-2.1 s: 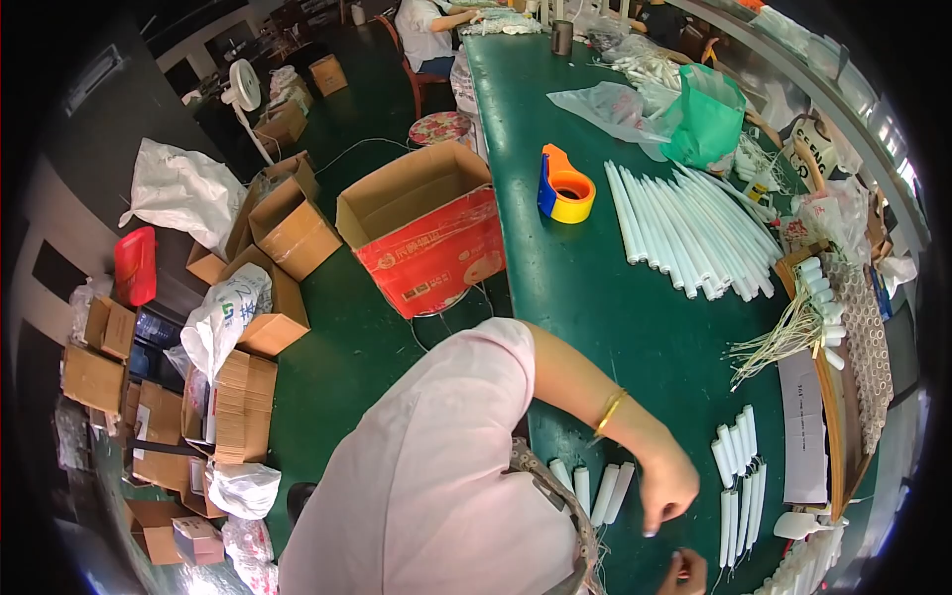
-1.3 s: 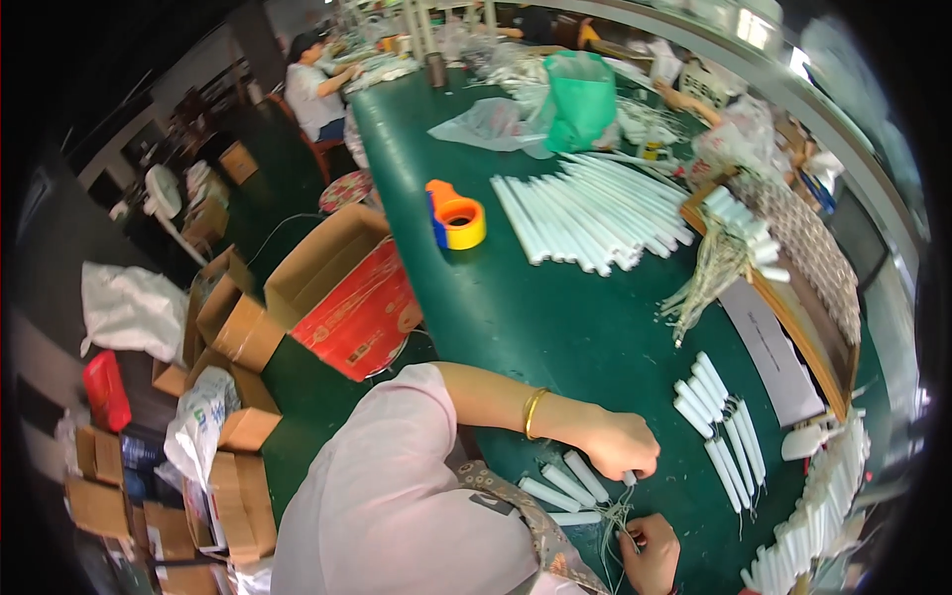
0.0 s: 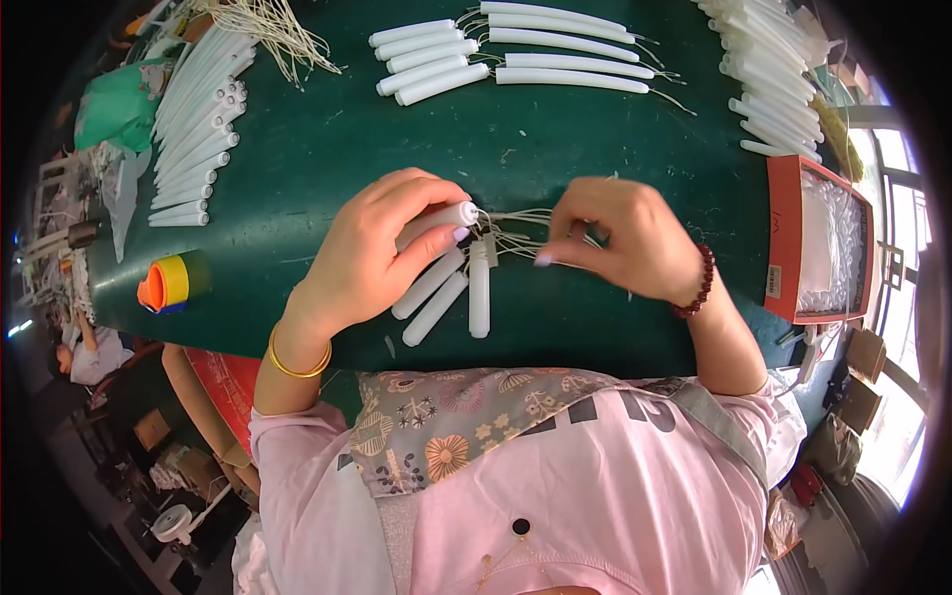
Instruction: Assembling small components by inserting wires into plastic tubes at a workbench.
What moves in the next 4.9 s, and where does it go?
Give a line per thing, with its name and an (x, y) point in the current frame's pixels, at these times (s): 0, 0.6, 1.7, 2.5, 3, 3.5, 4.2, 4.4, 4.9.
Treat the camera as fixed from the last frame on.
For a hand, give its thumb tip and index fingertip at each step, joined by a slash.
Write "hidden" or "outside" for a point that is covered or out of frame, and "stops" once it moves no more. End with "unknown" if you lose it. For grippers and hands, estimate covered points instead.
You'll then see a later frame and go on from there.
short white tube with wires: (437, 222) (403, 250) hidden (424, 207) (433, 129) (432, 145) (377, 151) stops
short white tube with wires: (479, 289) (478, 332) stops
long white tapered tube: hidden hidden hidden hidden hidden hidden (804, 147) (787, 136) (717, 115)
left hand: (454, 233)/(453, 206) (429, 270)/(423, 226) (468, 321)/(498, 231) (421, 224)/(420, 203) (426, 146)/(416, 111) (458, 138)/(468, 102) (548, 125)/(549, 122) stops
right hand: (546, 260)/(570, 241) (538, 217)/(540, 207) (621, 195)/(614, 182) (661, 209)/(638, 207) (568, 214)/(544, 191) (626, 152)/(598, 129) (717, 109)/(712, 86) (752, 109)/(745, 88) (684, 119)/(677, 101)

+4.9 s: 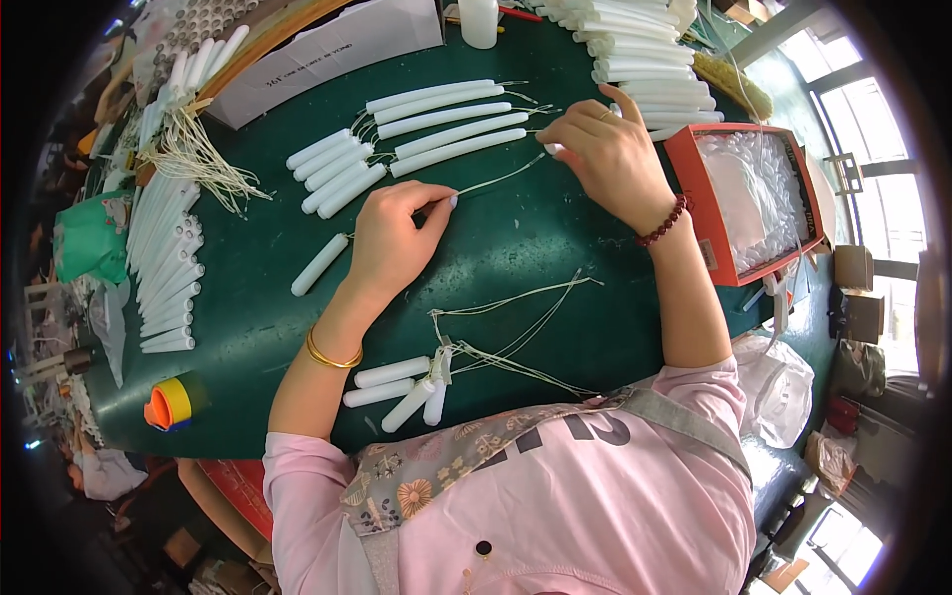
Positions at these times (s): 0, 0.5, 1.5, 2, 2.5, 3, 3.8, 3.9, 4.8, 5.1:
short white tube with wires: (320, 265) (345, 241) (313, 279) (353, 251) (351, 206) (333, 217) stops
short white tube with wires: (436, 396) (436, 396) (436, 396) (436, 396) (436, 396) (441, 356) (458, 340) (472, 350) (329, 253) (303, 264)
short white tube with wires: (408, 405) (408, 405) (408, 405) (408, 405) (408, 405) (408, 405) (458, 382) (458, 388) (476, 385) (476, 385)
short white tube with wires: (391, 372) (391, 372) (391, 372) (391, 372) (391, 372) (400, 376) (422, 373) (423, 374) (430, 383) (430, 383)
long white tapered tube: (585, 132) (526, 183) (476, 206) (472, 196) (450, 169) stops
left hand: (450, 200)/(451, 195) (385, 236)/(377, 207) (386, 244)/(390, 242) (392, 252)/(379, 222) (359, 240)/(346, 229) (399, 394)/(396, 371) (428, 386)/(433, 364) (442, 376)/(441, 356) (349, 259)/(340, 239) (451, 232)/(444, 190)
right hand: (563, 147)/(549, 134) (565, 174)/(546, 151) (516, 199)/(512, 181) (516, 188)/(509, 173) (500, 201)/(500, 187) (463, 273)/(466, 275) (473, 268)/(474, 277) (478, 266)/(478, 272) (529, 193)/(513, 192) (544, 188)/(521, 179)

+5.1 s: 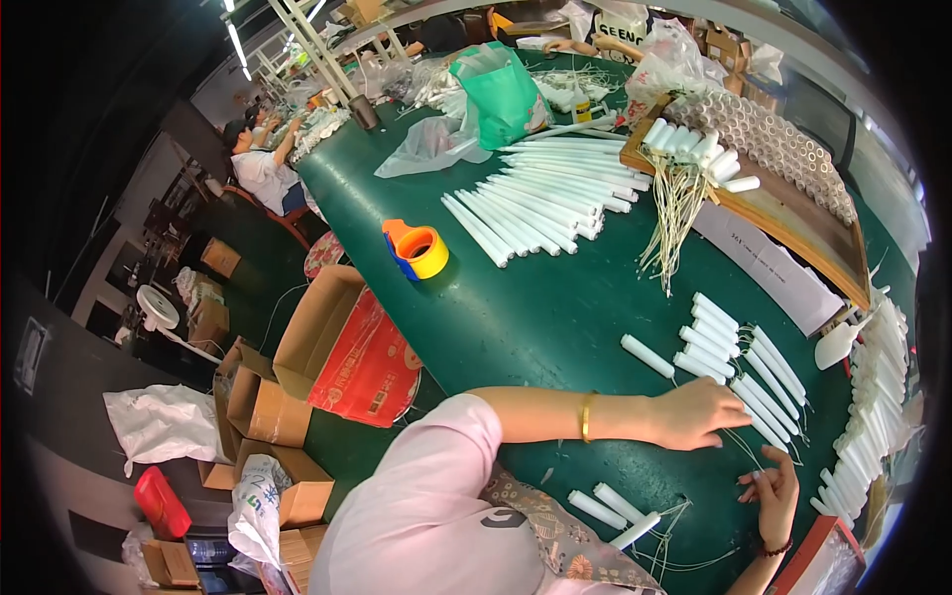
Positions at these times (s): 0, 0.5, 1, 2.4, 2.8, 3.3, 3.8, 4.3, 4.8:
short white tube with wires: (647, 356) (656, 360) (657, 361) (654, 364) (644, 355) (651, 361) (641, 364) (653, 374) (666, 373)
long white tapered tube: hidden hidden hidden (752, 466) (734, 447) (735, 446) (736, 446) (730, 448) (728, 448)
left hand: (715, 444)/(740, 422) (730, 438)/(734, 433) (724, 433)/(725, 433) (713, 430)/(722, 419) (672, 421)/(686, 407) (670, 415)/(675, 409) (689, 408)/(691, 412) (698, 423)/(706, 414) (678, 416)/(678, 411)
right hand: (761, 474)/(758, 457) (781, 458)/(782, 454) (776, 463)/(768, 476) (748, 473)/(763, 447) (750, 474)/(758, 461) (755, 474)/(759, 454) (755, 475)/(763, 458) stops

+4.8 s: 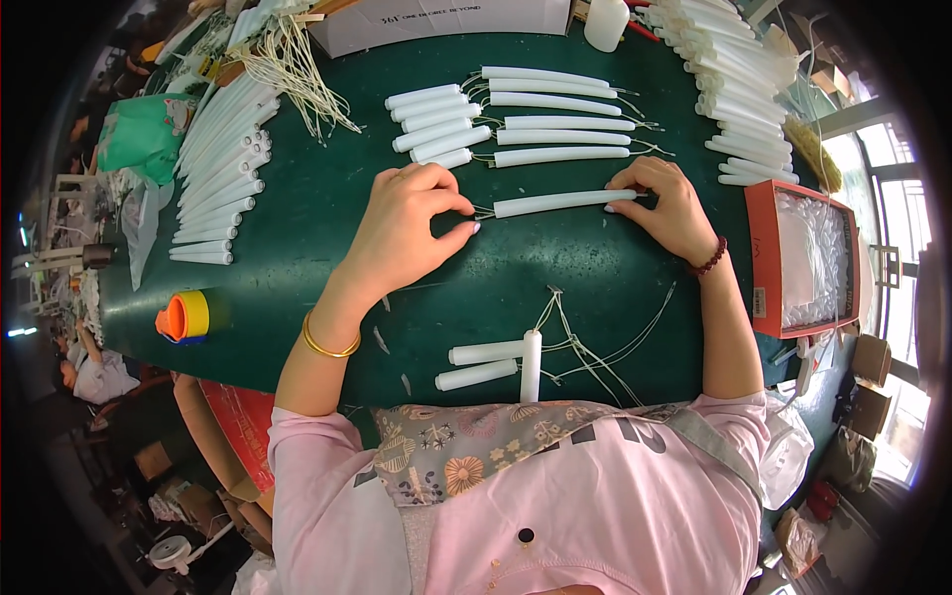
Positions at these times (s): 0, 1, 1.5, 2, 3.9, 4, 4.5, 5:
short white tube with wires: (413, 201) (445, 174) stops
short white tube with wires: (531, 366) (531, 366) (526, 364) (403, 217) (388, 220) (375, 230) (390, 233) (377, 231)
long white tapered tube: (565, 201) (568, 168) stops
long white tapered tube: hidden hidden hidden hidden (637, 168) (583, 195) (591, 212) (575, 205)
left hand: (468, 225)/(462, 220) (433, 181)/(398, 105) (534, 357)/(507, 335) (425, 226)/(417, 212) (530, 209)/(529, 195) (504, 214)/(500, 191) (487, 247)/(485, 212) (473, 227)/(463, 219)
right hand: (615, 204)/(617, 189) (613, 172)/(618, 159) (552, 315)/(569, 306) (601, 237)/(580, 231) (708, 149)/(702, 133) (647, 193)/(643, 174) (639, 225)/(628, 198) (625, 213)/(622, 197)

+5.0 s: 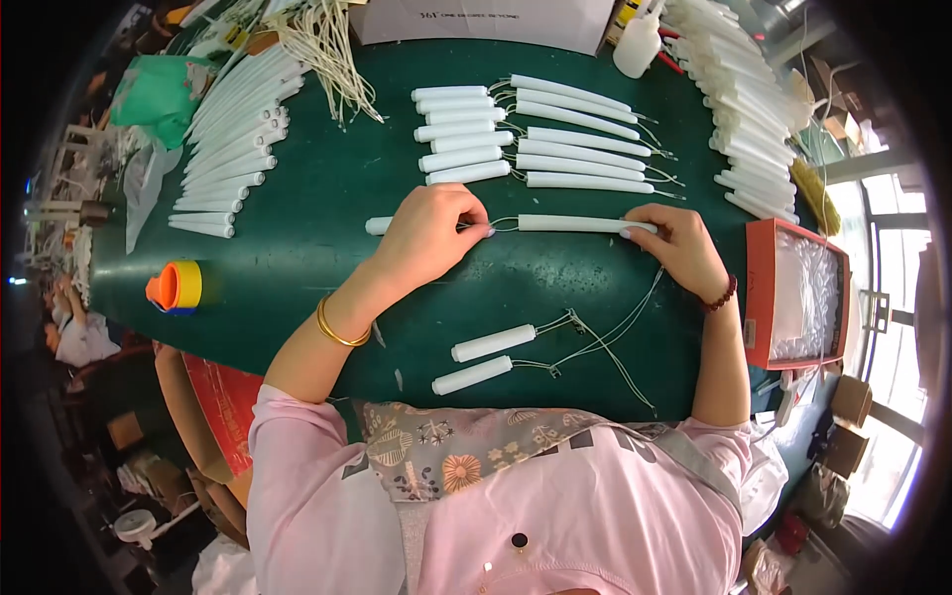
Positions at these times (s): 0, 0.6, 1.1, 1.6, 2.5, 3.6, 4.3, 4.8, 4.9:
short white tube with wires: (390, 226) (397, 226) (414, 223) (429, 220) (453, 216) (468, 185) stops
short white tube with wires: (494, 342) (494, 342) (494, 342) (494, 342) (494, 342) (443, 209) (422, 208) stops
long white tapered tube: (586, 225) (589, 235) (580, 239) (580, 234) (573, 216) (590, 183) stops
long white tapered tube: hidden hidden hidden hidden hidden hidden hidden (769, 196) (742, 186)
left hand: (486, 234)/(477, 225) (491, 239)/(479, 234) (503, 241)/(494, 233) (487, 264)/(488, 235) (453, 230)/(451, 206) (458, 222)/(457, 203) (555, 218)/(552, 218) stops
right hand: (633, 238)/(632, 223) (629, 239)/(628, 222) (626, 245)/(624, 226) (623, 243)/(623, 225) (601, 225)/(597, 211) (622, 237)/(609, 219) (718, 195)/(714, 179) (768, 191)/(769, 177) (792, 186)/(793, 171)

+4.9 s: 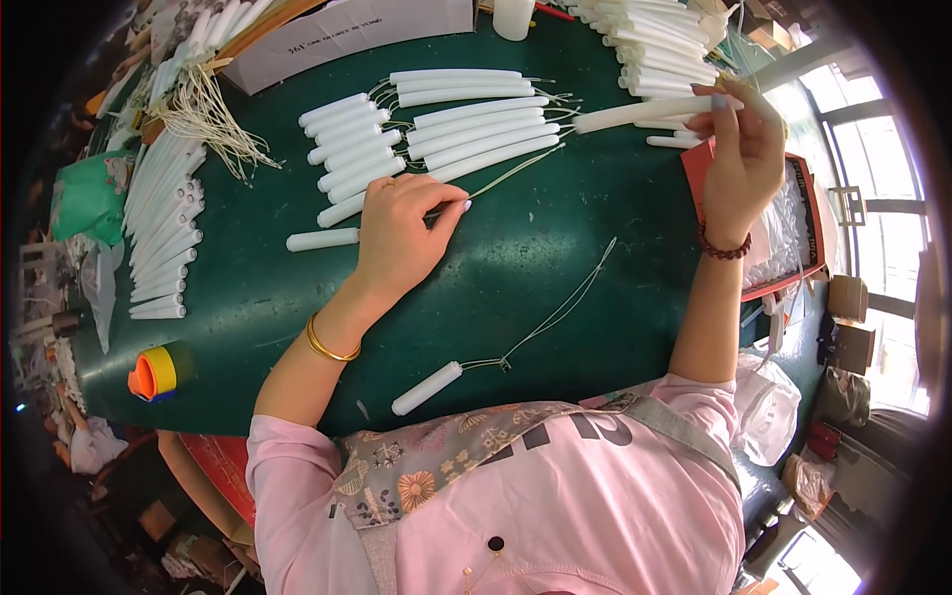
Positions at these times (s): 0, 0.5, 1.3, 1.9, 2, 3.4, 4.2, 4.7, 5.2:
short white tube with wires: (324, 238) (320, 242) (309, 251) (365, 236) (368, 221) (356, 232) stops
short white tube with wires: (427, 388) (427, 388) (427, 388) (427, 388) (427, 388) (334, 264) (339, 261) (355, 255) (357, 249)
long white tapered tube: (652, 112) (557, 149) (495, 205) (493, 190) (486, 178) (503, 171) stops
long white tapered tube: hidden hidden hidden hidden hidden (694, 148) (694, 148) (660, 150) (637, 152)
left hand: (462, 206)/(459, 205) (458, 210)/(451, 201) (401, 235)/(396, 226) (385, 244)/(371, 225) (383, 230)/(367, 216) (471, 220)/(465, 203) (473, 223)/(471, 223) (493, 220)/(490, 221) (500, 214)/(498, 216)
right hand: (711, 96)/(708, 79) (625, 106)/(615, 99) (556, 206)/(549, 185) (548, 192)/(549, 171) (541, 171)/(547, 154) (572, 184)/(556, 172) (591, 166)/(591, 155) (673, 122)/(672, 97) (695, 112)/(686, 96)

